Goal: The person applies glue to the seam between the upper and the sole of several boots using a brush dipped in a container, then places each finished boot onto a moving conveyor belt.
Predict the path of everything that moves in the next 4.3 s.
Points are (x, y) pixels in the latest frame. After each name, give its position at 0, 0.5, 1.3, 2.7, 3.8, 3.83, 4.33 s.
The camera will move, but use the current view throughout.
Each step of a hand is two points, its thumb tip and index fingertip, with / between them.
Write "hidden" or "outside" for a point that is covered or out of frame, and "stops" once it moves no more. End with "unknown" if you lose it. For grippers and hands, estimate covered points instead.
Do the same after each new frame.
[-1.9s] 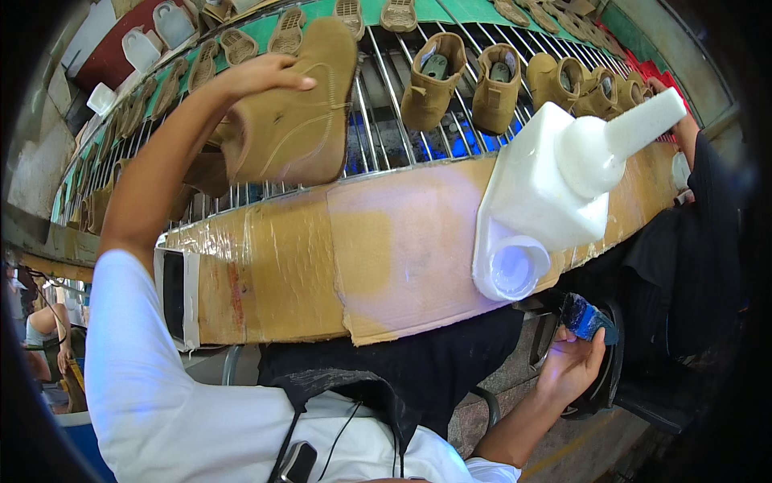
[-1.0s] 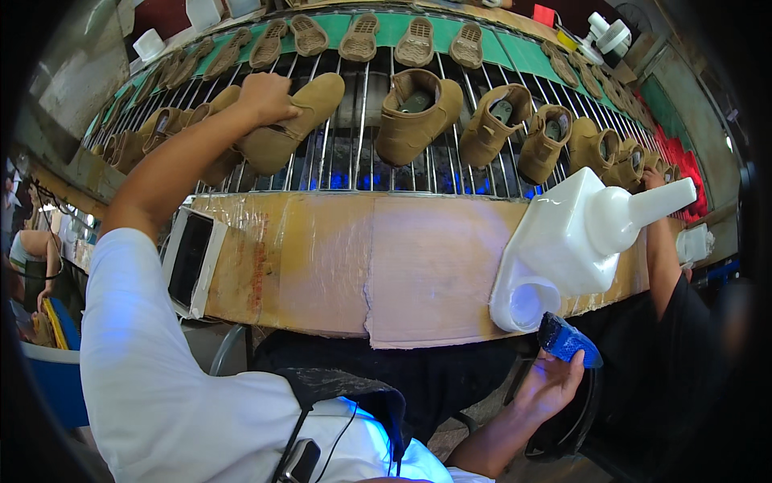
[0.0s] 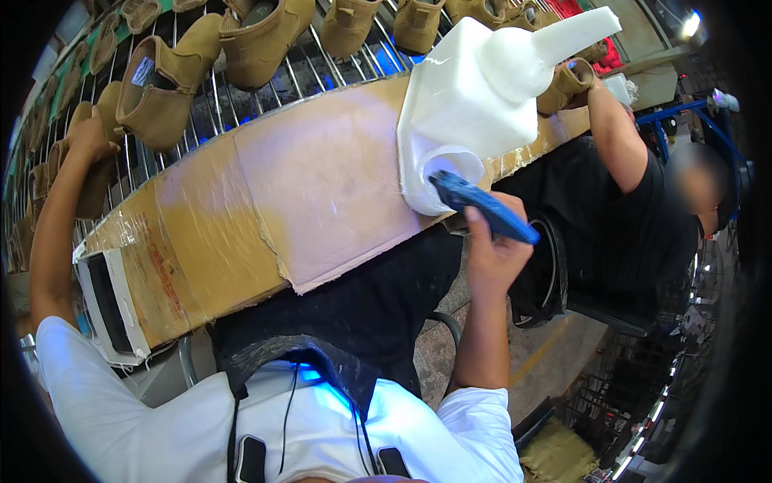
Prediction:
blue glue brush: (482, 205) (474, 236) (477, 167) (375, 224) (373, 257) (375, 257) (394, 286)
tan suede ankle boot: (99, 157) (96, 154) (160, 207) (283, 300) (286, 297) stops
left hand: (109, 146)/(94, 106) (109, 147)/(102, 89) (277, 229)/(177, 142) (274, 283)/(275, 261) unknown
right hand: (472, 211)/(480, 199) (481, 246)/(484, 230) (470, 165)/(475, 166) (400, 211)/(385, 206) (382, 261)/(373, 249) (383, 265)/(374, 251) (401, 296)/(393, 279)

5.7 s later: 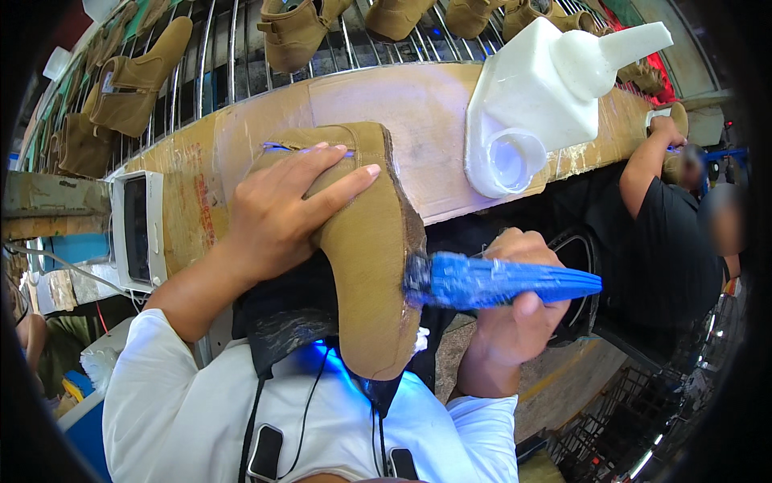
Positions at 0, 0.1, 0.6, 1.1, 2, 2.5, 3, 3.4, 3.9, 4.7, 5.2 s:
blue glue brush: (501, 280) (511, 306) (569, 328) (604, 234) (525, 183) (544, 202) (517, 279) (498, 320) (512, 296) (528, 206) (482, 248)
tan suede ankle boot: (364, 242) (374, 242) (418, 221) (433, 136) (369, 222) (379, 227) (382, 215) (374, 221) (361, 227) (321, 216) (328, 215)
left hand: (331, 205)/(366, 172) (336, 205)/(369, 169) (356, 189)/(406, 122) (366, 157)/(396, 71) (346, 272)/(361, 162) (347, 293)/(370, 166) (366, 265)/(378, 136) (362, 239)/(376, 137) (358, 244)/(366, 147) (306, 176)/(317, 140) (317, 177)/(327, 143)
right hand: (530, 308)/(500, 266) (542, 331)/(513, 288) (563, 379)/(589, 313) (619, 258)/(613, 226) (558, 174)/(543, 161) (569, 217)/(562, 187) (528, 314)/(519, 272) (485, 339)/(509, 307) (496, 317)/(511, 273) (522, 209)/(526, 201) (482, 267)/(483, 239)

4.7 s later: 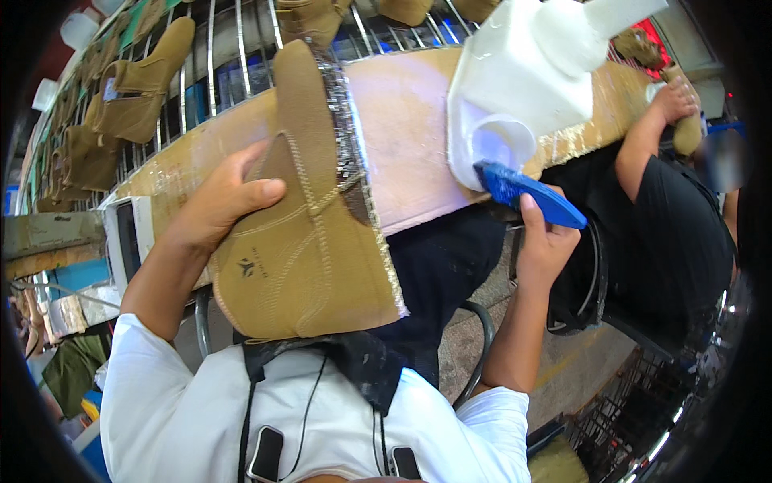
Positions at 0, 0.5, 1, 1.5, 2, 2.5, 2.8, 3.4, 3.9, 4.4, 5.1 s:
blue glue brush: (528, 194) (480, 244) (509, 328) (529, 337) (553, 344) (516, 277) (560, 220) (503, 289) (545, 239) (591, 235) (565, 186)
tan suede ankle boot: (311, 223) (316, 222) (318, 233) (302, 238) (273, 264) (252, 248) (298, 229) (295, 249) (300, 251) (182, 108) (255, 22)
left hand: (287, 184)/(303, 146) (298, 184)/(313, 148) (270, 147)/(305, 146) (253, 156)/(308, 153) (285, 165)/(372, 157) (269, 181)/(356, 167) (246, 153)/(295, 151) (262, 241)/(284, 146) (276, 264)/(284, 152) (169, 70)/(184, 57) outside
right hand: (522, 198)/(526, 189) (482, 264)/(481, 234) (496, 344)/(520, 307) (512, 366)/(555, 334) (533, 357)/(576, 329) (536, 289)/(526, 245) (583, 239)/(576, 209) (506, 315)/(501, 277) (575, 270)/(577, 223) (615, 260)/(598, 243) (599, 209)/(579, 198)

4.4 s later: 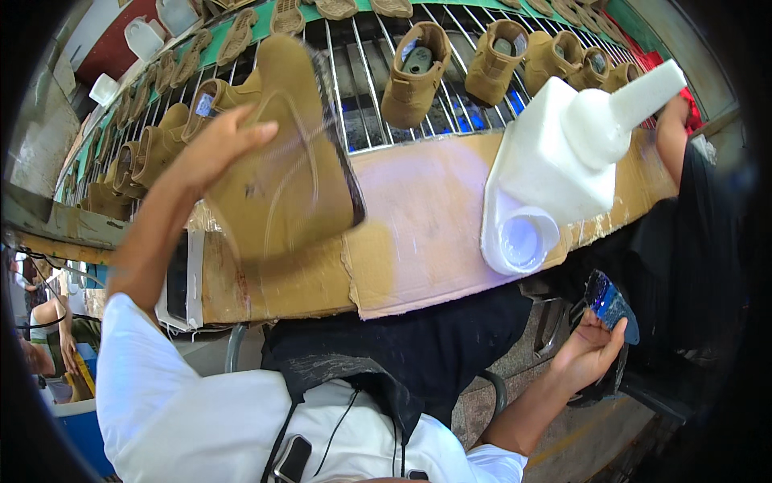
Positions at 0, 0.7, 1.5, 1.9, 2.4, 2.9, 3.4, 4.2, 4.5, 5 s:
blue glue brush: (609, 304) (591, 264) (589, 282) (596, 265) (524, 235) (529, 242) (551, 250) (457, 277) (448, 246) (445, 309)
tan suede ankle boot: (285, 163) (339, 87) stops
tan suede ankle boot: (217, 106) (217, 106) (216, 114) (276, 126) stops
tan suede ankle boot: (160, 147) (160, 147) (160, 147) (215, 132) (207, 128) (237, 122) (347, 178) (353, 331) stops
left hand: (280, 127)/(282, 111) (295, 27)/(276, 20) (273, 62)/(262, 75) (219, 150)/(209, 100) (212, 140)/(201, 78) (259, 186)/(197, 113) (350, 265)/(350, 197) (346, 317)/(357, 294) (346, 318)/(359, 302) (348, 317)/(359, 305)
right hand: (628, 324)/(614, 311) (617, 282)/(602, 273) (615, 300)/(598, 286) (597, 267)/(595, 262) (517, 239)/(526, 234) (522, 253)/(529, 242) (555, 244)/(552, 247) (476, 268)/(467, 265) (453, 241)/(451, 244) (449, 313)/(448, 297)

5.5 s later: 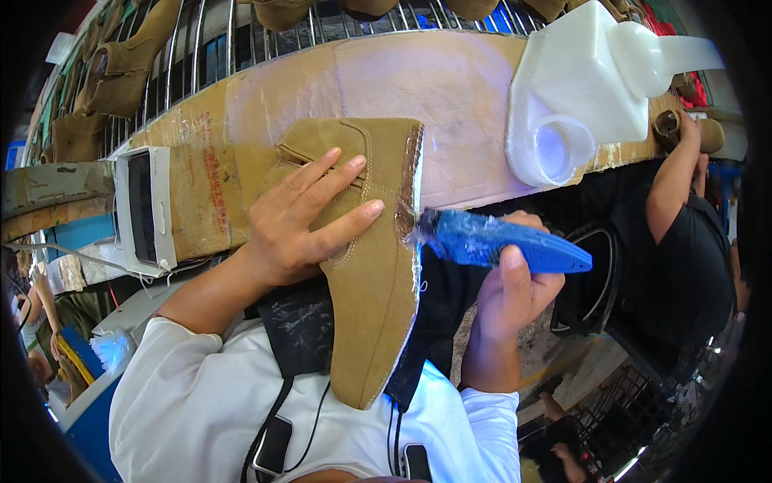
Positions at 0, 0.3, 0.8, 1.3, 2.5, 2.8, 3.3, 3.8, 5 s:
blue glue brush: (502, 242) (499, 271) (529, 294) (562, 370) (638, 333) (654, 258) (562, 175) (569, 154) (561, 300)
tan suede ankle boot: (363, 248) (366, 251) (380, 267) (419, 276) (572, 210) (571, 117) (421, 156) (421, 219) (468, 229)
left hand: (357, 227)/(378, 205) (357, 225)/(383, 201) (361, 220)/(408, 194) (363, 200)/(418, 157) (409, 167)/(475, 83) (411, 151)/(464, 55) (358, 188)/(370, 97) (380, 279)/(413, 169) (429, 272)/(438, 146)
right hand: (504, 254)/(499, 230) (497, 287)/(495, 263) (534, 321)/(535, 280) (517, 398)/(555, 366) (629, 405)/(647, 327) (662, 284)/(657, 255) (565, 178)/(571, 165) (602, 155)/(590, 147) (564, 333)/(561, 289)

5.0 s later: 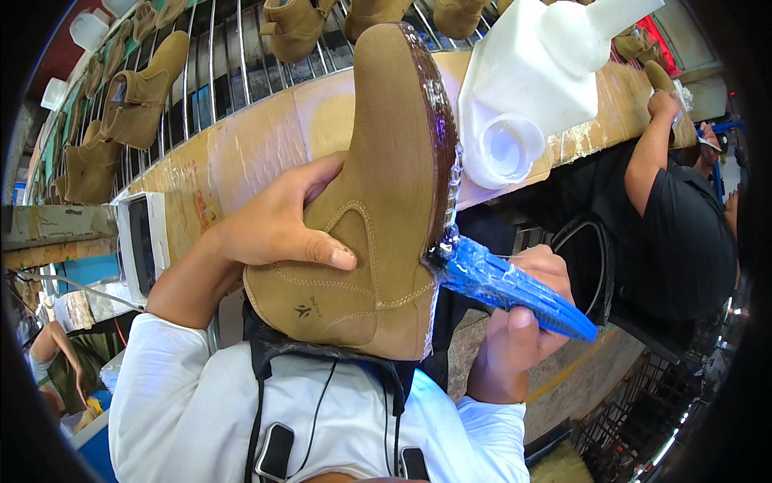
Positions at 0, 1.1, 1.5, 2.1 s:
blue glue brush: (509, 287) (560, 181) (537, 193) (514, 269)
tan suede ankle boot: (368, 223) (342, 227) (339, 223) (347, 225)
left hand: (363, 270)/(380, 167) (326, 195)/(343, 163) (323, 177)/(342, 163) (327, 179)/(349, 162)
right hand: (514, 318)/(511, 277) (551, 181)/(561, 171) (532, 198)/(534, 190) (519, 290)/(516, 258)

